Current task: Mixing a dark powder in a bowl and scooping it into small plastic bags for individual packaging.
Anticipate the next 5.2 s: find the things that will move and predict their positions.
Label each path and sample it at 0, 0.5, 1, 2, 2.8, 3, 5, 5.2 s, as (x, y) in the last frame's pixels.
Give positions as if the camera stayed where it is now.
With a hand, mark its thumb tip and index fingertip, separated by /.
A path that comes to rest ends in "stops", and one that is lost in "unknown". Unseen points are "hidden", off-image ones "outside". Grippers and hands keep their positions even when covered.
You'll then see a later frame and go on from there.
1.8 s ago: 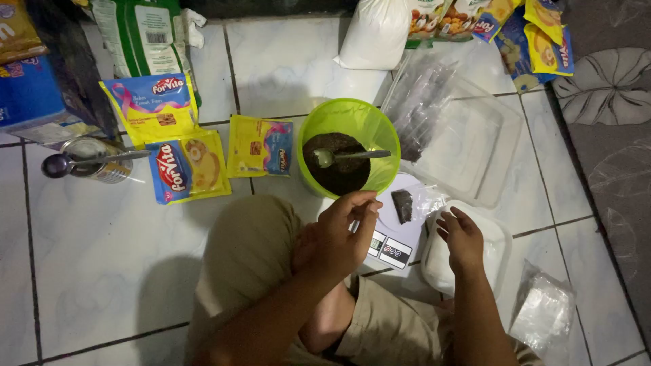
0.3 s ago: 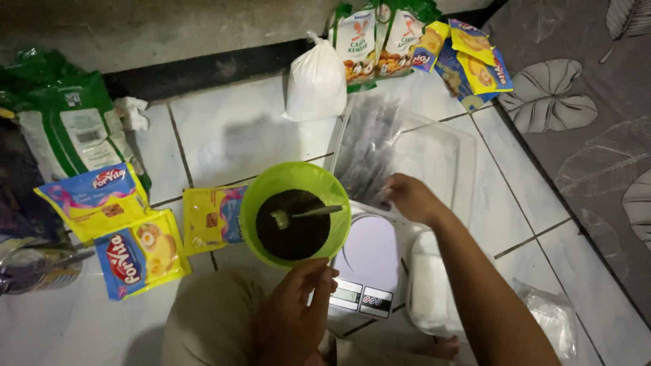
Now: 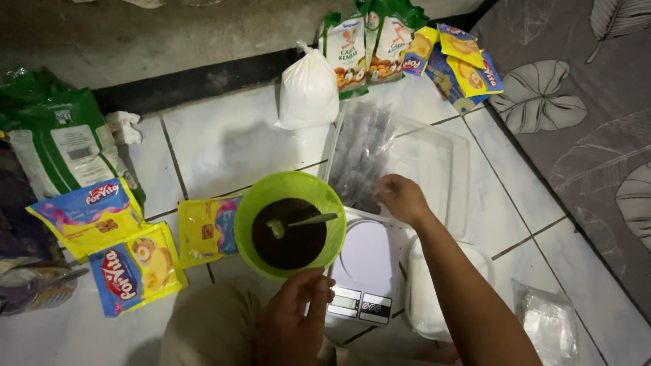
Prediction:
left hand: (322, 284)/(323, 273) (323, 284)/(324, 272) (322, 284)/(320, 271) outside unknown
right hand: (379, 195)/(379, 186) (365, 213)/(380, 193) (366, 210)/(375, 195) outside outside outside (452, 294)/(460, 287) (449, 293)/(455, 287)

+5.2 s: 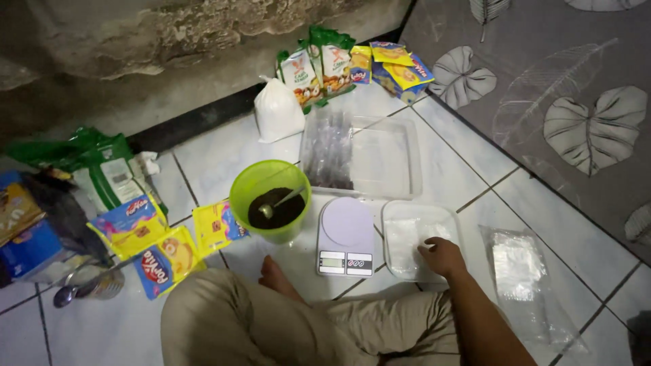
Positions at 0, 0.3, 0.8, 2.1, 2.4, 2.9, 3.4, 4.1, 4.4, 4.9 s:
small clear plastic bag: hidden (406, 239) (409, 242) (349, 249) (349, 249) (350, 249) (358, 255) (359, 260) (357, 260) (349, 254)
right hand: (420, 247)/(428, 244) (414, 249)/(426, 244) (423, 248)/(424, 251) (372, 256)/(371, 247) (376, 255)/(381, 243) (373, 258)/(373, 255) (383, 255)/(378, 251) (375, 254)/(363, 261) (375, 253)/(363, 259) (364, 238)/(349, 254)

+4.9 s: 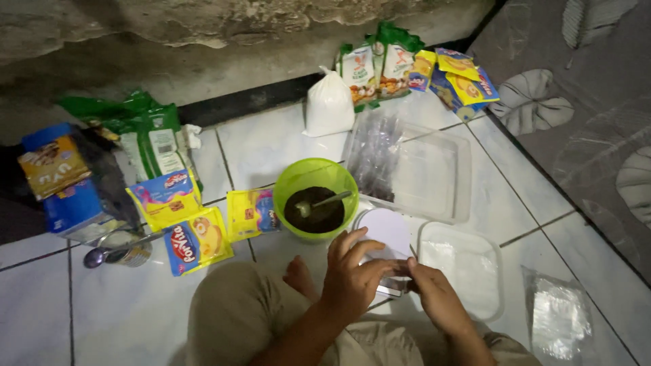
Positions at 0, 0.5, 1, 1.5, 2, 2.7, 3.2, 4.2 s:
small clear plastic bag: (393, 274) (280, 190) (276, 182) (272, 175) (282, 184) (299, 191) (301, 191) (294, 189)
metal spoon: (321, 202) (321, 202) (310, 207) (310, 210) (314, 205) (343, 179) (328, 181) (347, 178)
left hand: (385, 264)/(393, 265) (277, 165)/(270, 166) (266, 162)/(263, 159) (271, 157)/(271, 156) (274, 171)/(270, 169) (291, 183)/(288, 184) (297, 181)/(293, 183) (288, 176)/(288, 177)
right hand: (409, 260)/(387, 272) (360, 184)/(350, 181) (318, 203)/(323, 206) (314, 214)/(321, 211) (311, 204)/(317, 201) (348, 180)/(350, 180) (333, 180)/(337, 181) (358, 175)/(366, 181)

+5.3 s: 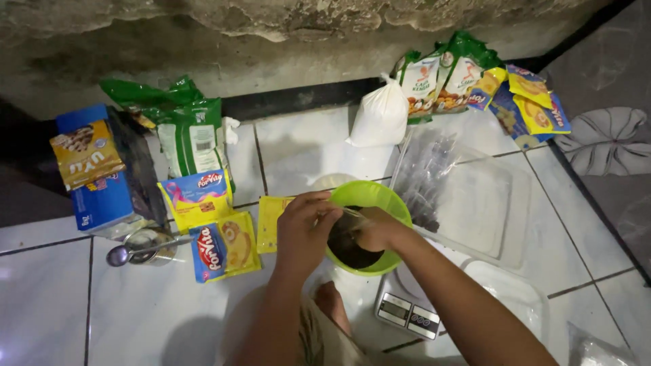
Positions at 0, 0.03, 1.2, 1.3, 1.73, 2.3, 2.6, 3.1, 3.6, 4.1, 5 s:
small clear plastic bag: (348, 222) (348, 222) (342, 227) (345, 227) (335, 221) (341, 237) (342, 237) (344, 235) (348, 233) (345, 227) (344, 228)
metal spoon: (356, 235) (356, 236) (389, 231) (389, 231) (385, 233) (386, 233) (393, 232) (384, 233) (368, 224) (360, 222) (355, 243)
left hand: (338, 209)/(336, 207) (338, 209)/(335, 208) (325, 214)/(327, 209) (327, 215)/(329, 211) (311, 213)/(312, 212) (325, 227)/(325, 227) (328, 227)/(327, 225) (329, 224)/(331, 223) (333, 220)/(336, 221) (334, 217)/(335, 217) (332, 220)/(329, 221)
right hand: (354, 234)/(357, 233) (357, 233)/(358, 234) (400, 234)/(397, 232) (398, 236)/(395, 234) (395, 238)/(391, 235) (397, 238)/(393, 236) (408, 237)/(404, 234) (395, 232)/(400, 238) (381, 226)/(388, 233) (377, 219)/(381, 225) (361, 237)/(364, 237)

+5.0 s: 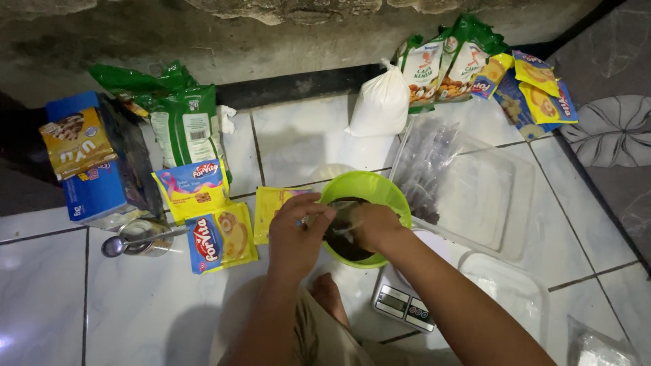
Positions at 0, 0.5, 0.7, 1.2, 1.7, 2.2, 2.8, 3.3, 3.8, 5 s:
small clear plastic bag: (343, 219) (345, 220) (346, 221) (347, 222) (346, 222) (340, 217) (341, 213) (377, 221) (379, 243) (461, 283)
metal spoon: (355, 234) (380, 225) (401, 216) (382, 214) (379, 202) (360, 216) hidden hidden hidden (358, 219)
left hand: (330, 210)/(327, 211) (333, 210)/(332, 208) (332, 211)/(332, 209) (336, 213)/(336, 210) (336, 213)/(333, 209) (323, 206)/(322, 206) (335, 210)/(335, 211) (361, 223)/(359, 215) (366, 229)/(373, 229) outside/(427, 360)
right hand: (361, 228)/(364, 228) (383, 230)/(389, 227) (406, 221)/(410, 217) (388, 220)/(399, 221) (399, 207)/(399, 218) (376, 217)/(373, 220) (347, 218)/(349, 193) (396, 208)/(383, 195) (402, 225)/(390, 212) (480, 283)/(474, 282)

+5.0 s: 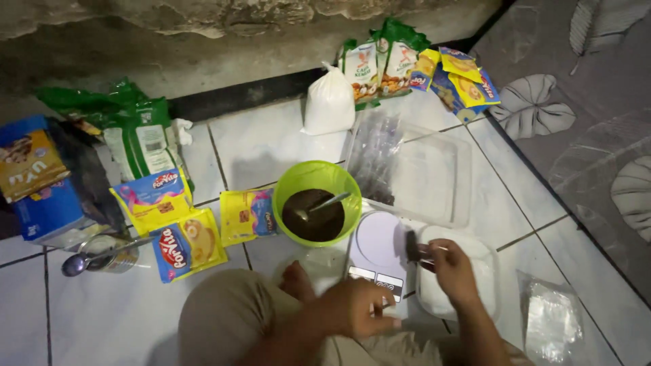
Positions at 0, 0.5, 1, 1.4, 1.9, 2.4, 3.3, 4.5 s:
small clear plastic bag: (419, 249) (389, 241) (391, 238) (392, 237) (394, 241) (401, 259) (346, 223) (348, 225)
left hand: (393, 323)/(389, 312) (386, 325)/(379, 311) (386, 347)/(368, 335) (381, 354)/(363, 340) (397, 314)/(379, 308) (399, 271)/(398, 261) (368, 239)/(372, 240) (371, 240)/(374, 242)
right hand: (434, 246)/(430, 246) (410, 240)/(410, 235) (416, 232)/(417, 233) (416, 232)/(415, 236) (411, 245)/(412, 239) (415, 233)/(411, 228) (344, 205)/(335, 214) (346, 206)/(339, 213)

